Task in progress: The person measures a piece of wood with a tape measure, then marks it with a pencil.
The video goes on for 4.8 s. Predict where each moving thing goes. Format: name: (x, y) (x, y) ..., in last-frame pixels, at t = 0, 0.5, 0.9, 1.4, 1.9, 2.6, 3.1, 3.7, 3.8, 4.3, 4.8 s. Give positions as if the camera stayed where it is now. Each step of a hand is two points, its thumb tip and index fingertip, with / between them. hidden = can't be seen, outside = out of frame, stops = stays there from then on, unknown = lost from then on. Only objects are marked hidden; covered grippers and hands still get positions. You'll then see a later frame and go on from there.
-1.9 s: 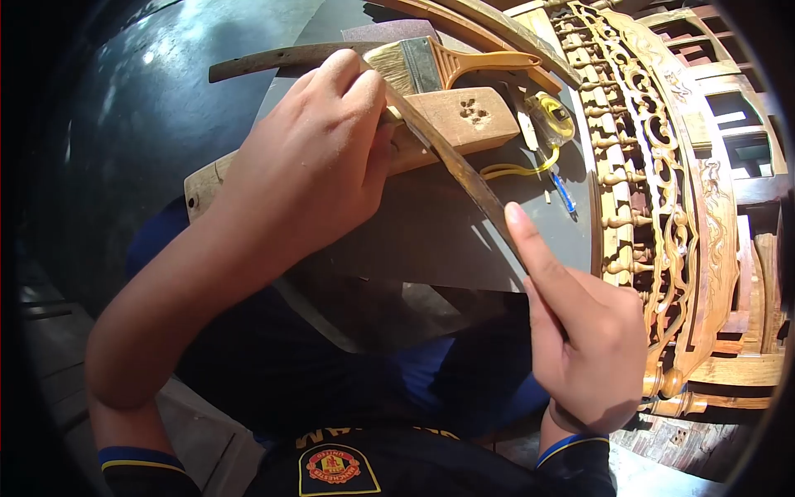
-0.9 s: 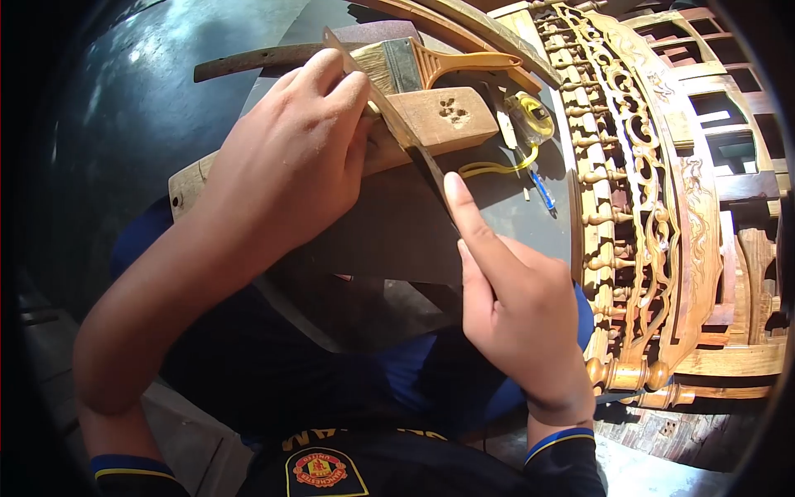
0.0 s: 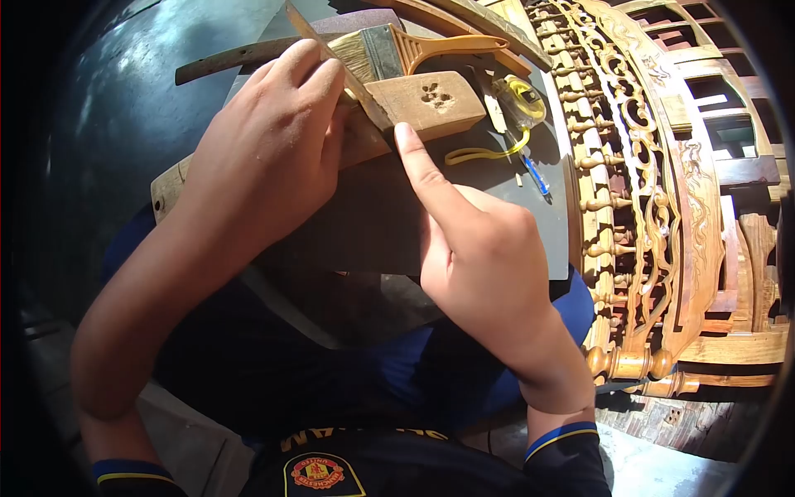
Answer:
long rusty metal file: (371, 108) (421, 158) (407, 141) (382, 111) (424, 149) (433, 153) (416, 156) (397, 113) (397, 113) (417, 149) (397, 115)
narrow wooden stick: (350, 103) (352, 105) (356, 107) (358, 105) (367, 108) (195, 170) (201, 173) (217, 174) stops
left hand: (329, 110)/(328, 96) (331, 113)/(328, 99) (338, 113)/(334, 101) (344, 112)/(344, 96) (346, 116)/(345, 100) (371, 181)/(342, 86) (367, 170)/(337, 96) (382, 166)/(346, 119) (384, 164)/(348, 113) (369, 163)/(333, 102) (379, 160)/(342, 107)
right hand: (440, 209)/(402, 136) (489, 264)/(454, 182) (477, 257)/(440, 170) (445, 221)/(410, 141) (492, 253)/(458, 172) (493, 256)/(475, 180) (479, 274)/(460, 200) (440, 254)/(428, 155) (440, 251)/(425, 162) (472, 279)/(455, 181) (448, 254)/(429, 158)

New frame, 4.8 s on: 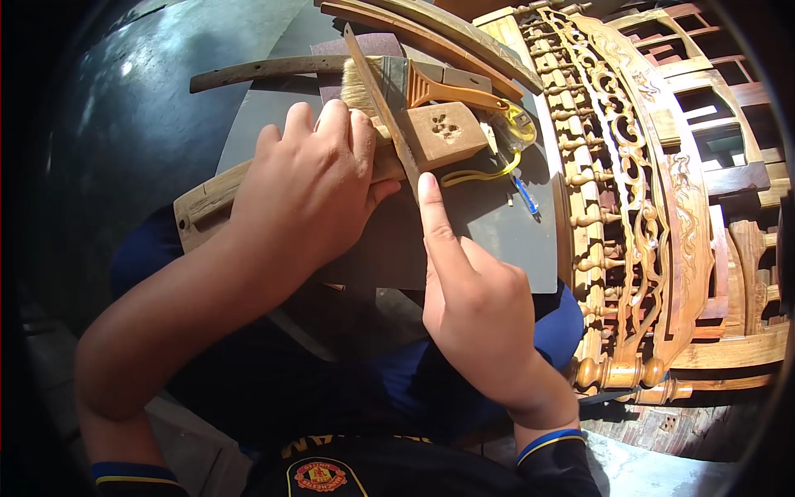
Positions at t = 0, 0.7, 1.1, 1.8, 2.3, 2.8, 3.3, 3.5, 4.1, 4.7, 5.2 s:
long rusty metal file: (399, 142) (403, 147) (419, 175) (434, 186) (410, 149) (446, 190) (429, 168) (460, 200) (431, 174) (440, 206) (444, 209)
narrow wooden stick: (225, 193) (223, 193) (224, 193) (221, 197) (220, 194) (219, 194) (220, 196) (218, 196) (234, 191) (241, 190) (240, 193)
left hand: (380, 182)/(347, 131) (381, 185)/(353, 124) (379, 184)/(349, 127) (379, 183)/(349, 125) (379, 180)/(350, 124) (377, 175)/(347, 118) (376, 174)/(348, 116) (372, 173)/(343, 117) (392, 188)/(367, 132) (394, 190)/(361, 135) (394, 188)/(363, 137)
right hand: (443, 270)/(427, 183) (448, 275)/(433, 188) (470, 293)/(452, 223) (485, 293)/(469, 221) (453, 250)/(435, 186) (507, 290)/(489, 229) (486, 269)/(470, 206) (523, 302)/(512, 236) (470, 267)/(475, 211) (472, 310)/(470, 313) (472, 318)/(477, 327)

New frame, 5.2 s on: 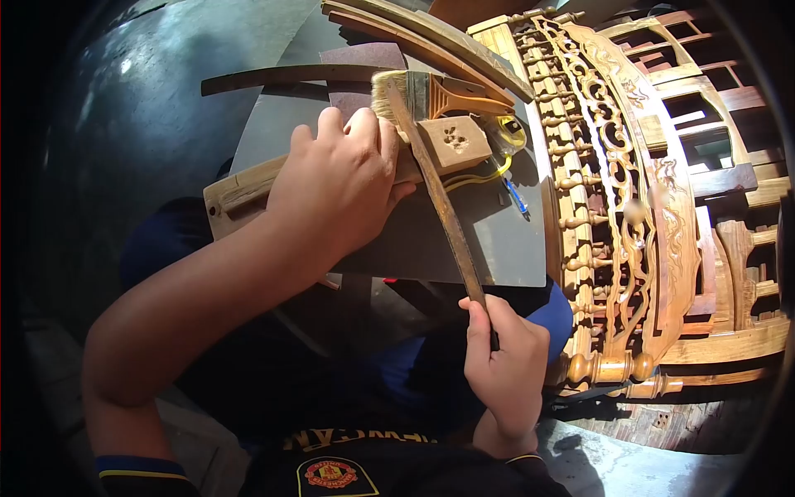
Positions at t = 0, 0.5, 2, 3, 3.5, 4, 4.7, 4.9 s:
long rusty metal file: (442, 206) (423, 161) (432, 164) (452, 237) (450, 230) (445, 201) (449, 186) (449, 178)
narrow wooden stick: (255, 188) (252, 188) (266, 188) (265, 188) (264, 190) (263, 190) (278, 192) (275, 197)
left hand: (397, 187)/(370, 140) (400, 182)/(374, 135) (410, 199)/(386, 149) (407, 198)/(384, 150) (407, 198)/(384, 147) (405, 196)/(389, 144) (414, 211)/(405, 153) (421, 210)/(407, 158)
right hand: (468, 305)/(473, 313) (457, 250)/(460, 252) (447, 257)/(458, 208) (472, 335)/(482, 293) (471, 333)/(481, 291) (473, 303)/(483, 250) (461, 289)/(474, 226) (456, 284)/(468, 211)

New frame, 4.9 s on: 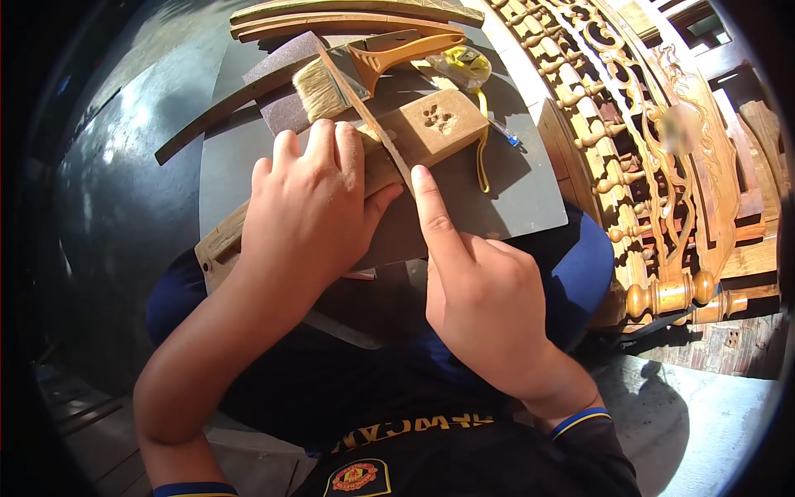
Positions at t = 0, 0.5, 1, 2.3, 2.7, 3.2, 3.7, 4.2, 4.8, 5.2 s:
long rusty metal file: (386, 143) (377, 125) hidden (322, 56) (401, 145) (425, 173) (445, 201) (455, 208) (415, 162) (409, 149)
narrow wooden stick: (230, 234) (237, 232) (231, 238) (232, 242) (250, 227) (253, 222) (254, 224) (251, 225) (250, 225) (259, 225)
left hand: (384, 186)/(343, 139) (388, 192)/(350, 152) (382, 185)/(341, 138) (393, 192)/(355, 149) (396, 194)/(354, 146) (392, 194)/(353, 145) (389, 194)/(350, 146) (390, 194)/(353, 152) (393, 187)/(354, 145) (402, 198)/(366, 150)
right hand: (443, 255)/(417, 172) (432, 229)/(410, 150) (440, 239)/(415, 166) (447, 227)/(426, 160) (454, 248)/(434, 180) (471, 276)/(463, 220) (482, 311)/(484, 266) (498, 320)/(500, 276) (475, 253)/(452, 198) (462, 243)/(444, 181)

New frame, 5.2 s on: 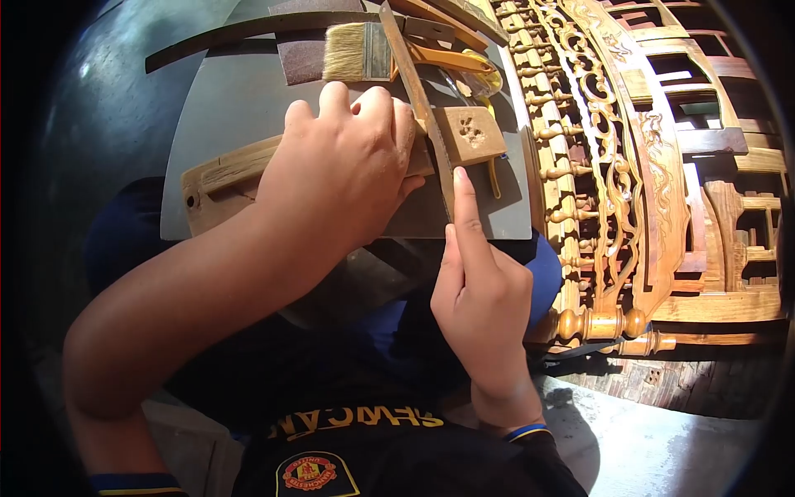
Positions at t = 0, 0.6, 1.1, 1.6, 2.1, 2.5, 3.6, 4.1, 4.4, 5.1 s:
long rusty metal file: (432, 130) (436, 142) (448, 181) (451, 183) (439, 139) (440, 144) (462, 203) (448, 164) (456, 203) (443, 151)
right hand: (454, 232)/(459, 169) (455, 250)/(463, 195) (459, 289)/(471, 239) (468, 288)/(475, 235) (454, 252)/(465, 191) (461, 264)/(469, 209) (478, 314)/(488, 270) (471, 273)/(478, 220) (476, 306)/(487, 258) (464, 258)/(469, 202)

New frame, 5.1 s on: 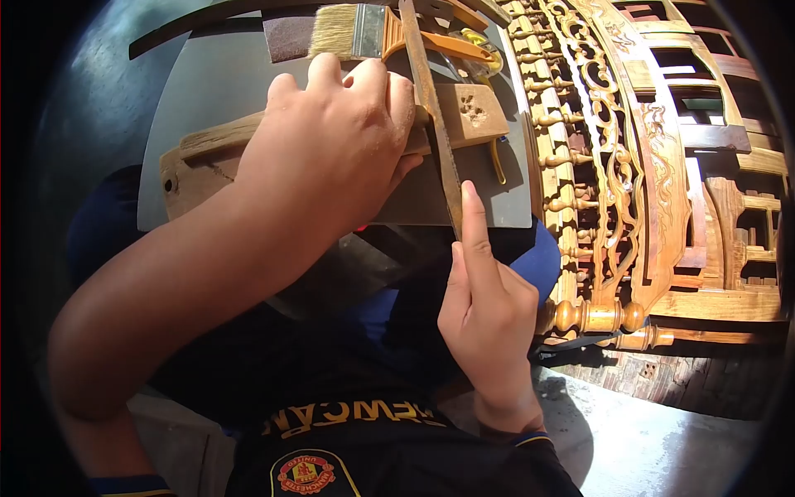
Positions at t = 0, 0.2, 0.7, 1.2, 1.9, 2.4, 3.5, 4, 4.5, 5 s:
long rusty metal file: (439, 130) (441, 125) (437, 112) (442, 135) (441, 126) (440, 125) (444, 142) (444, 150) (420, 89) (433, 121)
left hand: (389, 156)/(371, 100) (392, 162)/(376, 105) (400, 154)/(379, 102) (392, 150)/(370, 97) (398, 148)/(376, 96) (396, 149)/(370, 95) (396, 150)/(369, 99) (389, 131)/(356, 80) stops
right hand: (461, 248)/(467, 186) (459, 240)/(466, 173) (453, 229)/(457, 164) (461, 254)/(471, 197) (462, 243)/(470, 180) (467, 243)/(474, 180) (461, 261)/(471, 200) (460, 274)/(473, 280) (441, 209)/(456, 230) (454, 234)/(470, 255)

